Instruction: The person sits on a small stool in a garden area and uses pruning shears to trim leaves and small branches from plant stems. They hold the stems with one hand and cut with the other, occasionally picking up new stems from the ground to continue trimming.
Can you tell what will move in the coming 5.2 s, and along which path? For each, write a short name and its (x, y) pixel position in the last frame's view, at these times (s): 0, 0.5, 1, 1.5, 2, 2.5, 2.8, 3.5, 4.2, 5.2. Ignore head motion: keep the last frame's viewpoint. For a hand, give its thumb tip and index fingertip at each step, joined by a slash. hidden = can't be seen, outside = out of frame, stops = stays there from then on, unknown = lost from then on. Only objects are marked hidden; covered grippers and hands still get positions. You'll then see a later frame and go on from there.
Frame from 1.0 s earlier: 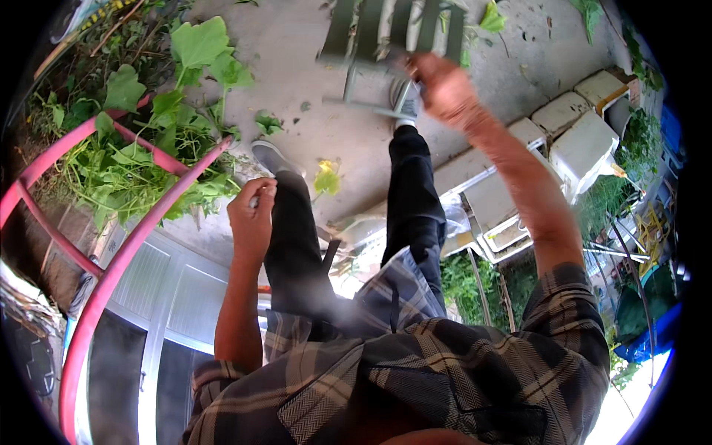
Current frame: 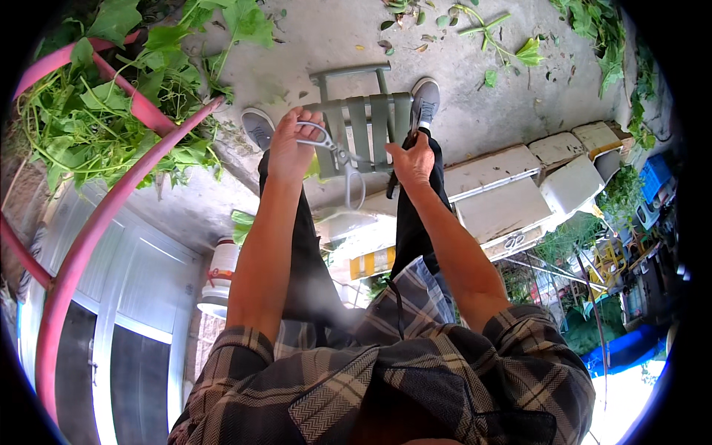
white-handled scissors: (339, 158) (345, 141) (345, 141) (345, 141) (345, 141) (345, 141) (345, 141) hidden hidden hidden
dark pruning shears: (403, 159) (369, 135) (369, 135) (369, 135) (369, 135) (369, 135) hidden hidden hidden hidden
left hand: (290, 112)/(299, 109) (283, 141)/(277, 135) (51, 319)/(37, 301) (109, 297)/(101, 268) (299, 316)/(303, 313) (326, 289)/(325, 284) (257, 313)/(260, 305) (261, 312)/(268, 306) (231, 328)/(235, 322) (243, 331)/(247, 323)
right hand: (389, 145)/(411, 137) (406, 154)/(422, 143) (501, 189)/(500, 195) (483, 256)/(497, 248) unknown

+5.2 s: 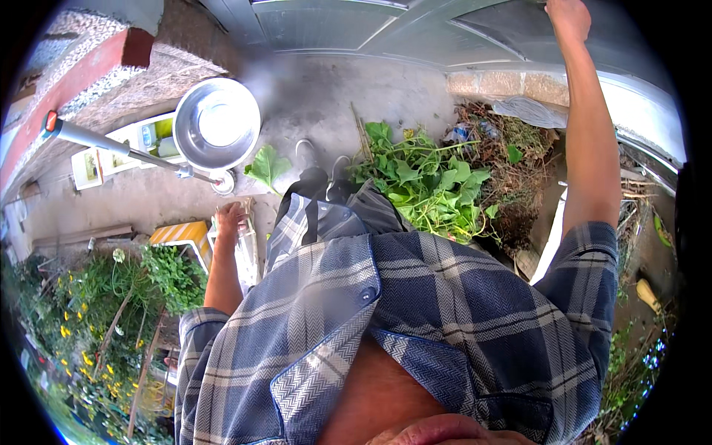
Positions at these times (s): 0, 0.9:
left hand: (237, 203)/(239, 202) (254, 229)/(257, 230)

